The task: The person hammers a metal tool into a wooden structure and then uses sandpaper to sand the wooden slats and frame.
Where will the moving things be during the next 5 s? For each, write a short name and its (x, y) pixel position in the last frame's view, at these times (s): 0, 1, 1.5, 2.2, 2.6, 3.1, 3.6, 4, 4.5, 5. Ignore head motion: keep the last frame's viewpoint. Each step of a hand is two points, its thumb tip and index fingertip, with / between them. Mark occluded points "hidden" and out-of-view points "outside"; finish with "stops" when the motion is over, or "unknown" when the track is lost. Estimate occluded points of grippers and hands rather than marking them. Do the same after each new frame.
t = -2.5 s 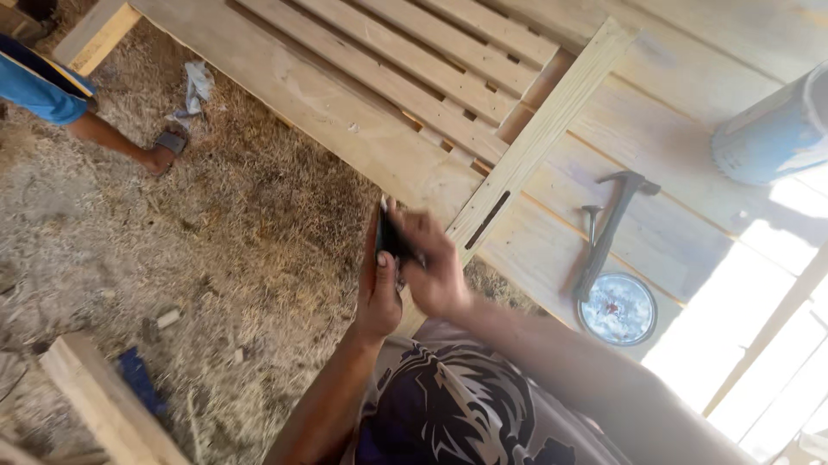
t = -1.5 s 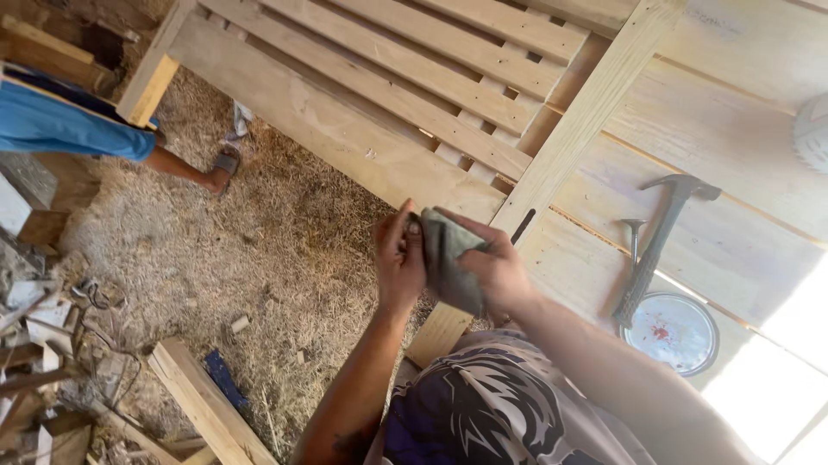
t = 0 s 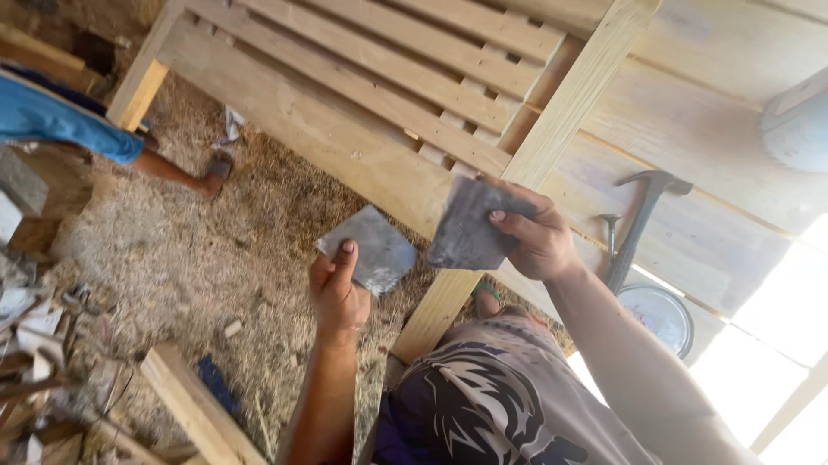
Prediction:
light grey metal scraper plate: (369, 249) (318, 368) (320, 365) (415, 340) (400, 329) (297, 401) (238, 402) (193, 437) (247, 401) (251, 391)
dark grey metal scraper plate: (476, 225) (372, 377) (381, 367) (432, 330) (475, 256) (363, 368) outside outside (269, 398) (242, 432)
left hand: (347, 248)/(360, 247) (298, 353)/(304, 337) (285, 361)/(312, 324) (399, 341)/(417, 275) (391, 324)/(406, 299) (275, 373)/(285, 364) (198, 399)/(237, 340) (137, 431)/(196, 388) (233, 433)/(257, 358) (229, 423)/(267, 347)
right hand: (497, 220)/(482, 187) (305, 342)/(330, 266) (353, 365)/(364, 320) (417, 337)/(413, 317) (474, 271)/(476, 255) (362, 385)/(364, 376) outside/(223, 461) outside (271, 400)/(248, 371) (251, 428)/(220, 411)

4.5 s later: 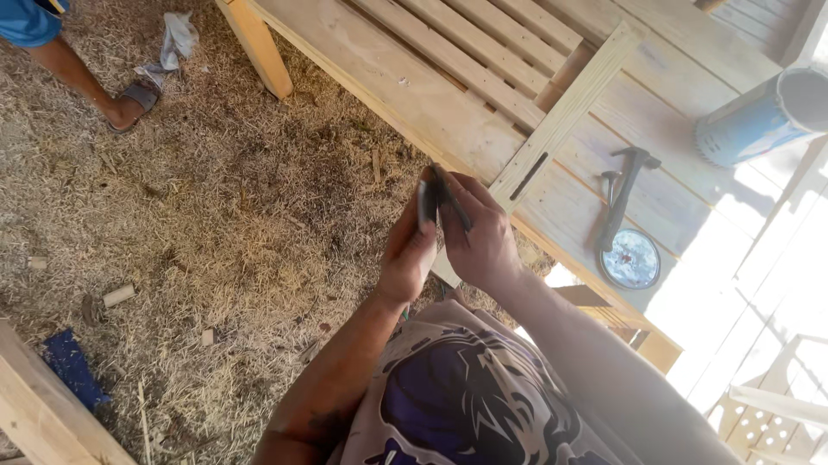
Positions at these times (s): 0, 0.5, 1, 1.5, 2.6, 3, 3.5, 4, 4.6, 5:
light grey metal scraper plate: (427, 203) (437, 190) (431, 215) (534, 223) (469, 231) (462, 221) (479, 225) (471, 232) (466, 241) (453, 233)
dark grey metal scraper plate: (453, 200) (449, 215) (543, 210) (565, 206) (524, 226) (485, 222) (466, 239) (482, 190) (496, 238) (484, 234)
left hand: (428, 222)/(427, 169) (432, 206)/(444, 157) (406, 193)/(443, 173) (521, 195)/(515, 186) (459, 211)/(450, 196) (450, 246)/(456, 223) (456, 246)/(455, 227) (453, 240)/(449, 212) (449, 234)/(438, 253) (448, 243)/(434, 221)
right hand: (448, 207)/(441, 167) (447, 220)/(441, 182) (558, 204)/(546, 179) (575, 173)/(559, 129) (528, 239)/(519, 230) (474, 239)/(462, 221) (469, 249)/(465, 229) (489, 203)/(478, 187) (512, 256)/(492, 232) (475, 244)/(466, 220)

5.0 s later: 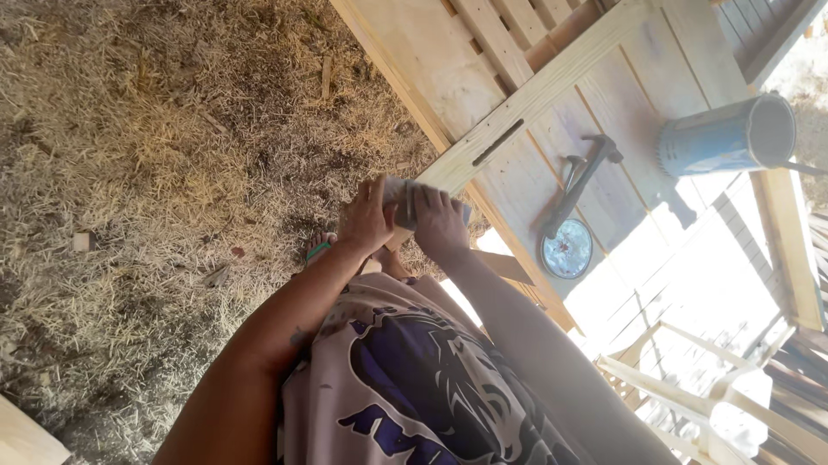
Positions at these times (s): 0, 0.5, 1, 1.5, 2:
light grey metal scraper plate: (400, 198) (409, 204) (415, 199) (419, 194) (403, 208)
dark grey metal scraper plate: (433, 207) (440, 179) (416, 227) (396, 221) (418, 201)
left hand: (392, 208)/(381, 179) (401, 216)/(380, 186) (400, 228)/(386, 199) (400, 219)/(399, 192) (394, 231)/(392, 204)
right hand: (421, 216)/(417, 188) (438, 202)/(427, 170) (427, 245)/(414, 212) (404, 234)/(400, 213) (404, 219)/(407, 197)

